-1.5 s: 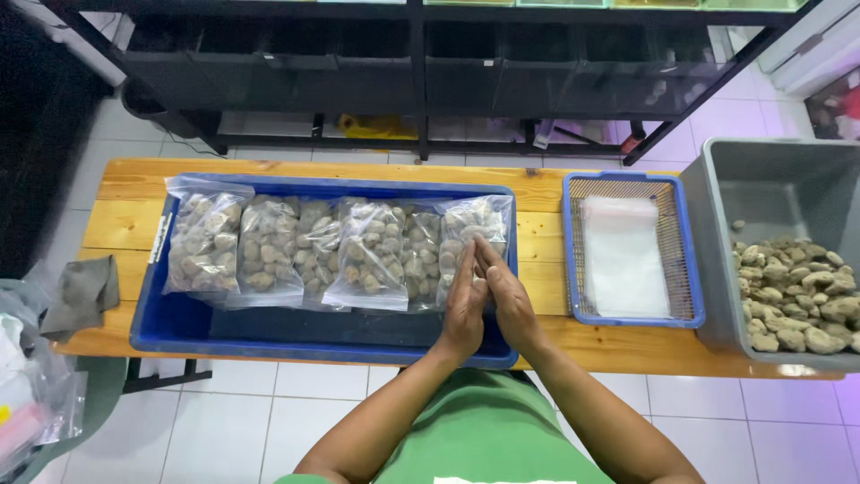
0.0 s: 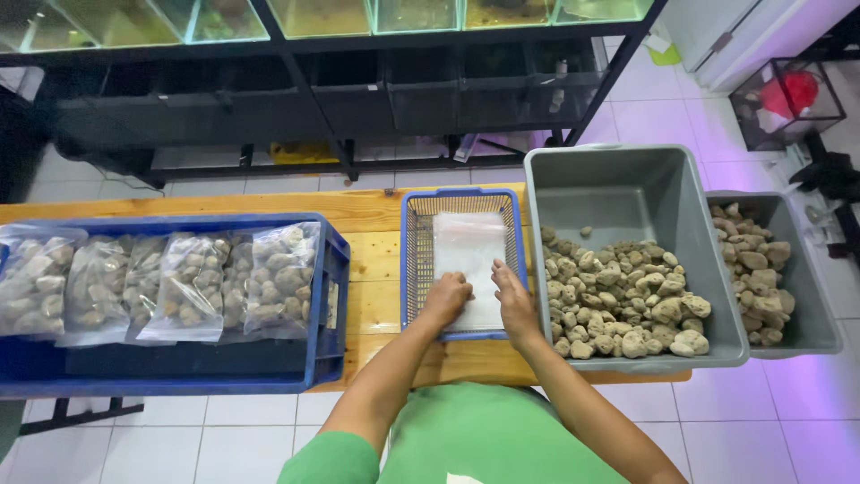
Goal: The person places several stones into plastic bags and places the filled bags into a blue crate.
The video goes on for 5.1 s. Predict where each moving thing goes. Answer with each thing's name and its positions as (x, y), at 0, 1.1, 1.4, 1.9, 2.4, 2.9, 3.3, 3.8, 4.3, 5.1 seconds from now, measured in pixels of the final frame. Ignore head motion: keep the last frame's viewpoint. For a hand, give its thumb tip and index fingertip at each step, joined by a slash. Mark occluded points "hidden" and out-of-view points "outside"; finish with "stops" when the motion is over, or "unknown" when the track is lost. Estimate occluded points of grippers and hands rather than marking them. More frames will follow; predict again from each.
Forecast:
clear plastic zip bag: (470, 266) (546, 279) (682, 278) (712, 308) (706, 300) (726, 303) (709, 301) (677, 312) (688, 315) (671, 305)
small beige stone: hidden hidden hidden hidden hidden hidden hidden hidden (678, 314) (621, 312)
left hand: (472, 304)/(471, 303) (445, 266)/(439, 259) (639, 318)/(626, 310) (667, 322)/(656, 324) (675, 331)/(671, 330) (686, 351)/(718, 277) (675, 339)/(639, 243) (648, 349)/(616, 265) (657, 349)/(625, 267) (644, 340)/(598, 249)
right hand: (503, 277)/(497, 268) (602, 299)/(597, 304) (668, 321)/(677, 323) (667, 336)/(673, 337) (688, 303)/(687, 297) (691, 338)/(697, 278) (713, 280)/(708, 270) (641, 344)/(643, 333) (702, 312)/(701, 283) (627, 364)/(614, 345)

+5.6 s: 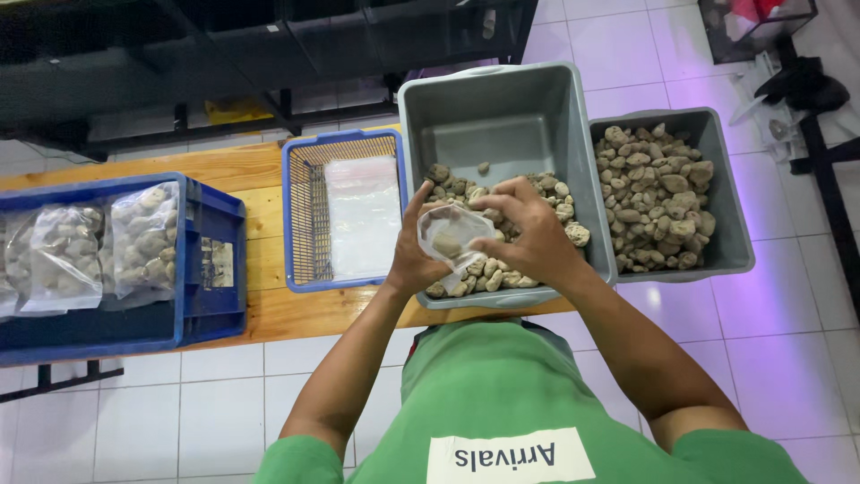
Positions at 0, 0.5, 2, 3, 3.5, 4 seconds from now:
clear plastic zip bag: (453, 239) (444, 241) (434, 242) (434, 253) stops
left hand: (474, 265)/(426, 190) (463, 266)/(416, 192) (461, 287)/(402, 195) (457, 302)/(407, 199) (467, 298)/(414, 197) (463, 298)/(402, 194)
right hand: (470, 252)/(474, 210) (483, 285)/(470, 262) (488, 255)/(487, 238) (496, 275)/(497, 265) (449, 259)/(457, 222) (481, 284)/(495, 273)

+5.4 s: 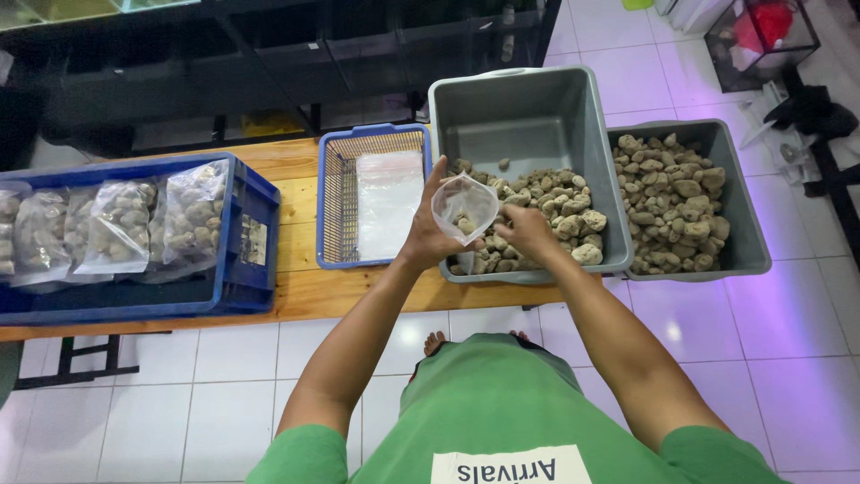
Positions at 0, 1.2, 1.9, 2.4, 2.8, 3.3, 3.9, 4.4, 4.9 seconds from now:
right hand: (497, 238)/(500, 228) (497, 247)/(499, 238) (512, 186)/(514, 184) (502, 231)/(518, 228) (509, 187)/(516, 169) (506, 261)/(503, 250) (493, 206)/(503, 173) (525, 265)/(522, 257) (519, 210)/(526, 198)

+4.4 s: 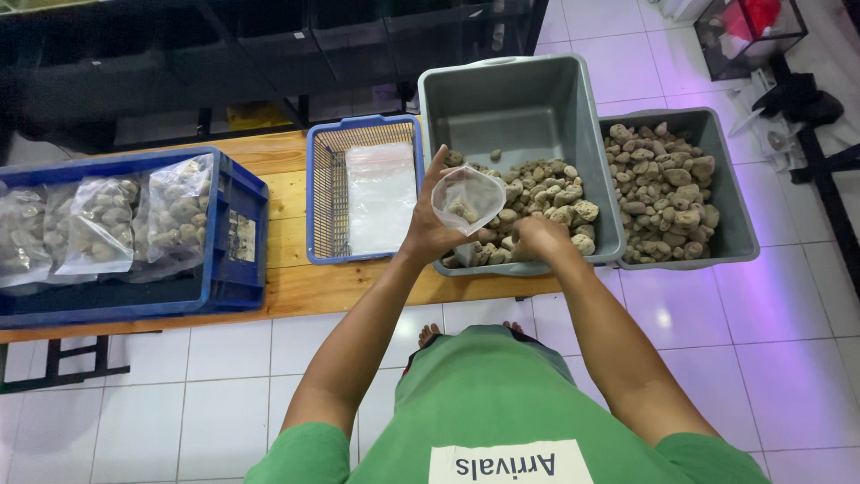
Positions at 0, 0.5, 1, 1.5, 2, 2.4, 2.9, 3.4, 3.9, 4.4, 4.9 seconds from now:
right hand: (518, 255)/(516, 247) (512, 199)/(520, 188) (513, 221)/(517, 213) (512, 229)/(522, 211) (526, 161)/(523, 160) (512, 253)/(517, 235) (489, 195)/(509, 152) (489, 225)/(493, 223) (516, 178)/(517, 161) (518, 171)/(516, 169) (497, 213)/(508, 206)

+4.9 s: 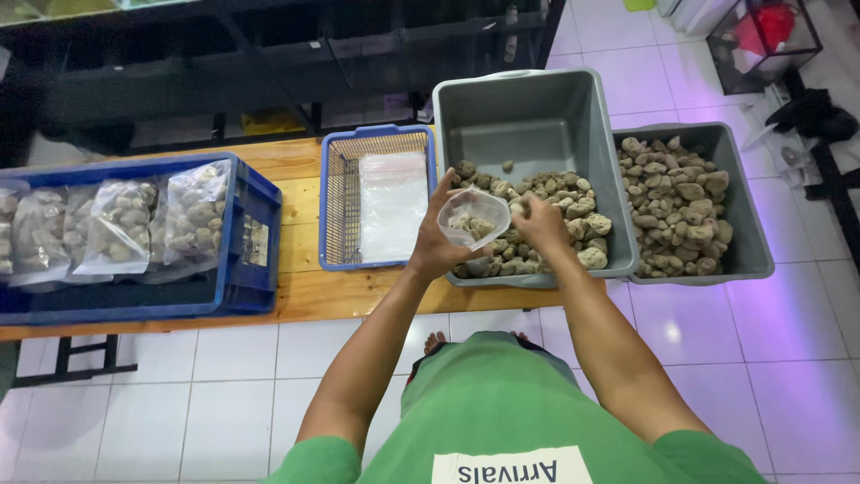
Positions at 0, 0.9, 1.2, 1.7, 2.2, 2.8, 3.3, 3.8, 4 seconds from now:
right hand: (507, 224)/(519, 217) (462, 264)/(474, 248) (450, 248)/(463, 243) (501, 263)/(510, 258) (533, 191)/(539, 177) (498, 236)/(503, 236) (509, 227)/(513, 224) (534, 182)/(535, 178) (516, 214)/(517, 210)

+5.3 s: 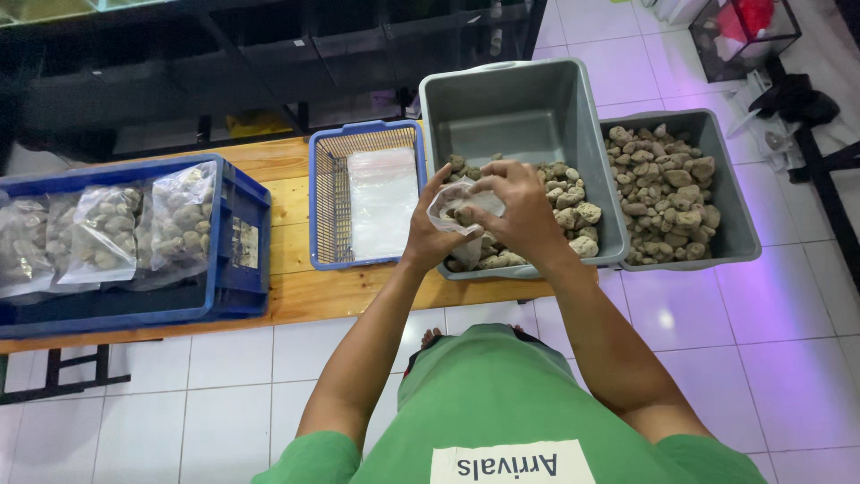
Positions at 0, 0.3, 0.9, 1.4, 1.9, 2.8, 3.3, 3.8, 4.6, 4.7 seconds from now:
grey stone: hidden hidden hidden hidden hidden hidden hidden hidden (510, 164) (493, 172)
right hand: (467, 212)/(475, 196) (506, 211)/(512, 206) (506, 181)/(516, 163) (512, 173)/(517, 171) (484, 254)/(486, 243) (492, 234)/(492, 231) (515, 182)/(514, 174) (503, 186)/(503, 189) (514, 180)/(519, 160) (498, 192)/(500, 165)

